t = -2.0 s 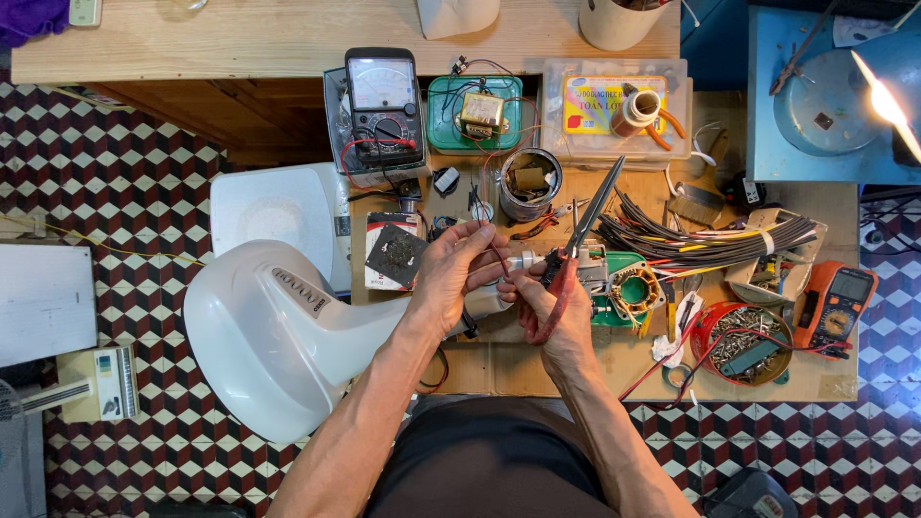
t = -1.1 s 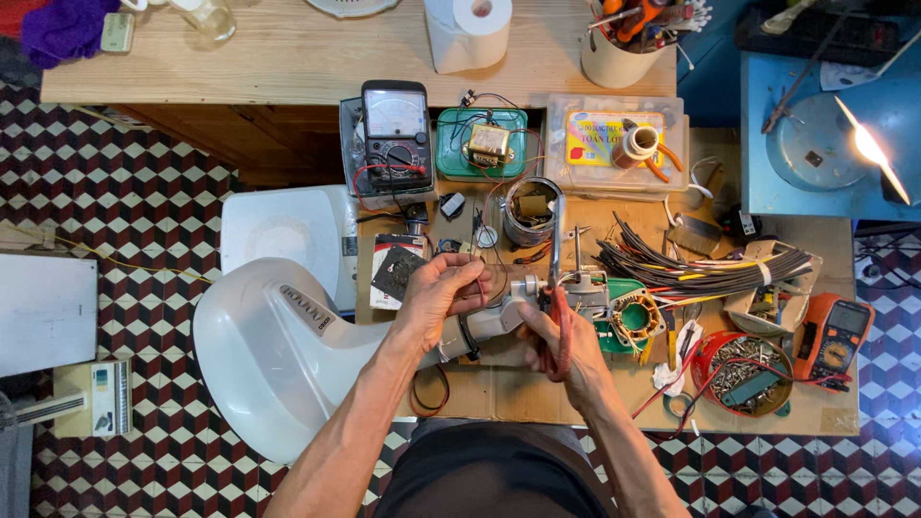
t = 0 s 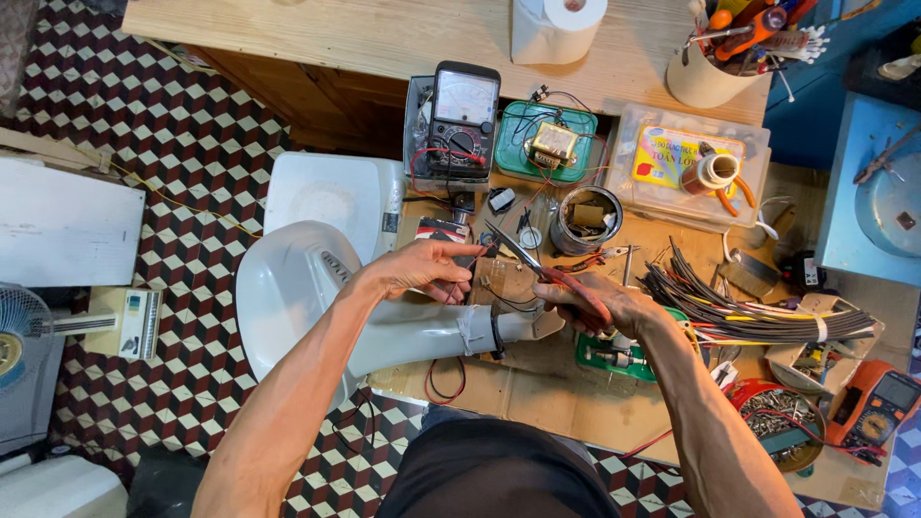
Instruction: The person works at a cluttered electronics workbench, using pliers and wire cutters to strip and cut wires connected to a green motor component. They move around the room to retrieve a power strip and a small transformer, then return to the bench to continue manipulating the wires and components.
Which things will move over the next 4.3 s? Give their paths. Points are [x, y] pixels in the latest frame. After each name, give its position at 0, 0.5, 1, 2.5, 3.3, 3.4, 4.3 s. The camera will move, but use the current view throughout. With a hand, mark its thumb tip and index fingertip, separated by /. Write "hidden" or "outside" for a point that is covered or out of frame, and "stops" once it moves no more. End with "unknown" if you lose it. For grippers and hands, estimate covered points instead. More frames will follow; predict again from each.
red-handled scissors: [544, 272] [543, 273] [552, 255] [537, 251] stops
left hand: [467, 275]/[480, 250] [469, 274]/[479, 250] [469, 274]/[480, 252] [457, 272]/[471, 250] [451, 274]/[465, 253] stops
right hand: [537, 287]/[559, 312] [533, 281]/[542, 304] [539, 264]/[554, 286] [529, 262]/[544, 279] [530, 265]/[558, 293] stops

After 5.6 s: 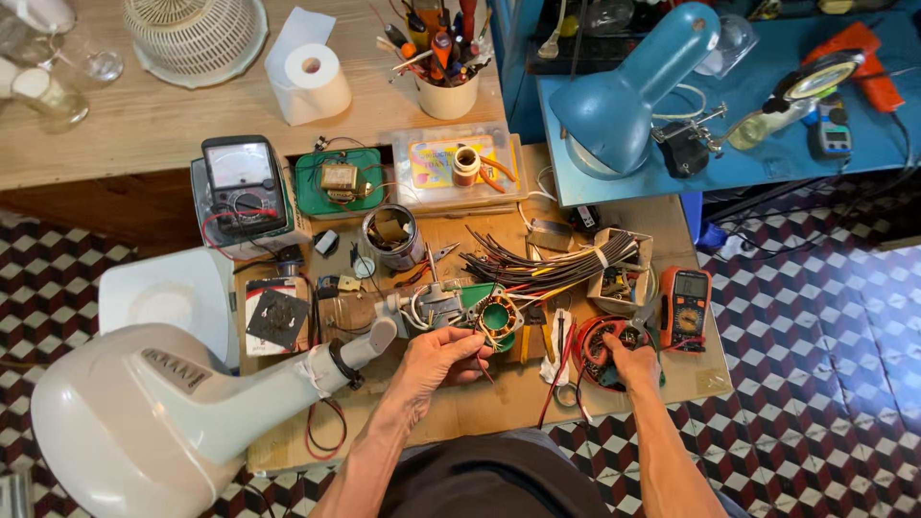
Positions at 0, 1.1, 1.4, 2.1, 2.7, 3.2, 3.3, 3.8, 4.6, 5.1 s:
yellow-handled wire stripper: [534, 327] [534, 327] [534, 327] [528, 322] [574, 351] [540, 313] [540, 312] [536, 311] [535, 314] [542, 309]
short thin red wire: [485, 368] [494, 379] [474, 384] [476, 359] [491, 352] [492, 336] [491, 336] [492, 332] [491, 333] [501, 310]
left hand: [474, 336]/[478, 338] [496, 372]/[496, 364] [473, 364]/[471, 356] [474, 356]/[473, 348] [478, 324]/[480, 317] [491, 308]/[493, 302] [490, 308]/[492, 302] [490, 304]/[491, 298] [491, 302]/[492, 301] [501, 299]/[501, 305]
right hand: [610, 334]/[630, 357] [496, 382]/[485, 393] [497, 372]/[482, 379] [513, 332]/[538, 326] [564, 351]/[557, 359] [522, 336]/[528, 295] [521, 335]/[527, 294] [520, 334]/[527, 296] [521, 331]/[530, 303] [546, 306]/[541, 301]

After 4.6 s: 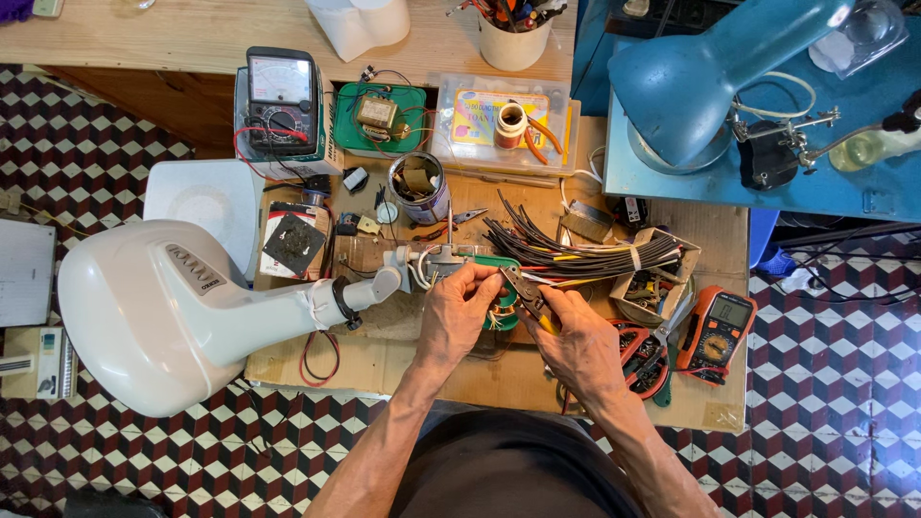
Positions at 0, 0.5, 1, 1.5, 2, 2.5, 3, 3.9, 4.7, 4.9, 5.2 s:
yellow-handled wire stripper: [534, 304] [548, 298] [617, 283] [582, 306] [545, 342] [574, 338] [551, 321] [555, 314] stops
short thin red wire: [492, 309] [511, 288] [518, 298] [497, 290] [444, 356] [533, 330] [502, 319] [496, 346] stops
left hand: [499, 278]/[503, 277] [512, 277]/[512, 283] [509, 284]/[518, 279] [494, 284]/[498, 270] [447, 359]/[455, 364] [536, 320]/[539, 313] [518, 292]/[522, 289] stops
right hand: [525, 315]/[543, 288] [561, 295]/[558, 289] [600, 289]/[597, 309] [560, 315]/[559, 319] [514, 349]/[529, 352] [532, 341]/[541, 338] [536, 328]/[550, 311] [533, 325]/[555, 297] [534, 323]/[556, 305] stops

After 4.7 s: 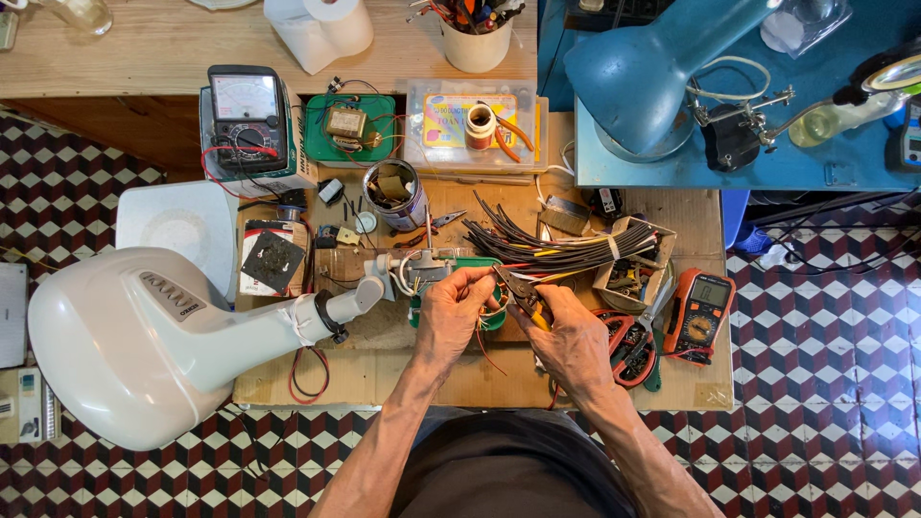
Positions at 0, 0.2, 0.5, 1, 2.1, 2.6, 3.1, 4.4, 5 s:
yellow-handled wire stripper: [530, 301] [529, 300] [529, 302] [538, 316] [556, 313] stops
short thin red wire: [481, 341] [480, 342] [482, 345] [497, 359] [487, 335] [435, 361] [451, 376] [464, 326] [484, 361]
left hand: [492, 279]/[499, 276] [492, 279]/[500, 277] [492, 280]/[499, 277] [502, 292]/[501, 297] [462, 321]/[467, 316] [419, 335]/[430, 336] [405, 314]/[414, 306] [416, 288]/[414, 287] [408, 275]/[411, 274]
right hand: [513, 312]/[533, 292] [513, 311]/[533, 292] [513, 311]/[533, 293] [531, 324]/[529, 318] [474, 341]/[479, 321] [442, 371]/[442, 367] [454, 381]/[454, 376] [466, 325]/[464, 317] [488, 344]/[488, 336]

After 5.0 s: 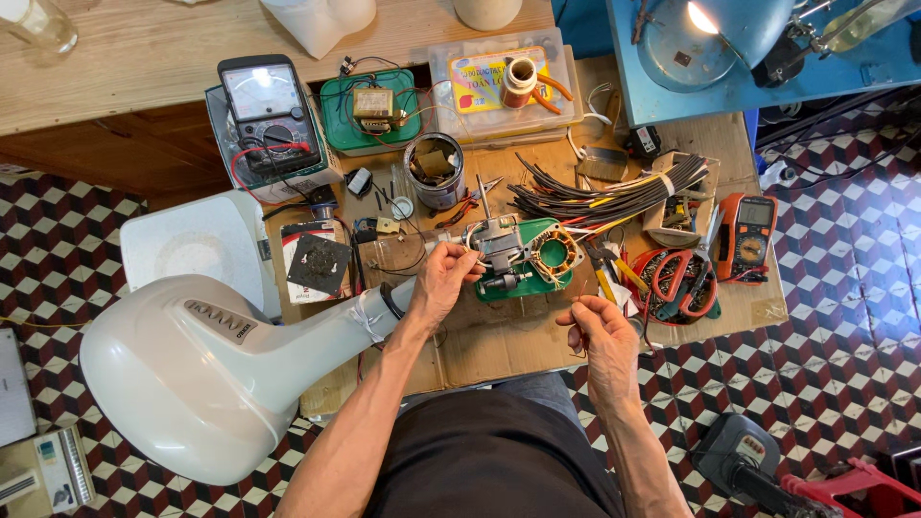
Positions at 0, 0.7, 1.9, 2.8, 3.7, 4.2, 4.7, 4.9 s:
short thin red wire: [577, 324] [573, 315] [560, 295] [549, 276] [547, 296] [555, 304] [553, 310] [554, 313]
left hand: [474, 254]/[472, 254] [473, 258]/[475, 256] [477, 244]/[474, 247] [509, 249]/[505, 241] [509, 251]/[514, 249] stops
right hand: [580, 306]/[574, 299] [579, 301]/[574, 296] [564, 293]/[557, 289] [551, 266]/[541, 258] [531, 255]/[523, 253] stops

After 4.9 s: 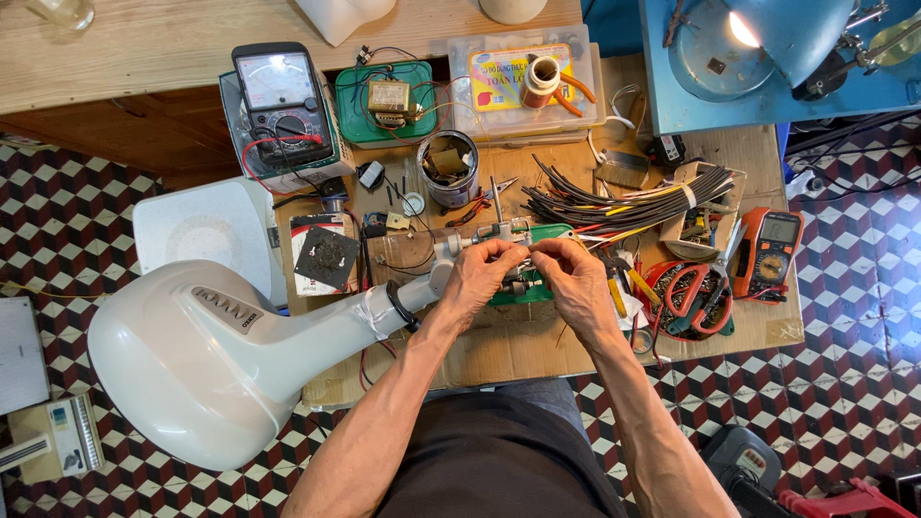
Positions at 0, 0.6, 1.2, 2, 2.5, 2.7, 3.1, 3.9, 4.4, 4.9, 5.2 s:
short thin red wire: [560, 322] [559, 319] [548, 328] [575, 327] [584, 320] [583, 320] [574, 322] [561, 324] [562, 324] [561, 319] [556, 305]
right hand: [536, 256]/[532, 252] [538, 258]/[539, 256] [538, 259]/[534, 261] [534, 260]/[537, 264] [533, 259]/[535, 272] [532, 259]/[537, 272] [533, 262]/[532, 272] [531, 257]/[533, 267] [530, 258]/[529, 265] [532, 260]/[528, 264] [535, 261]/[528, 256]

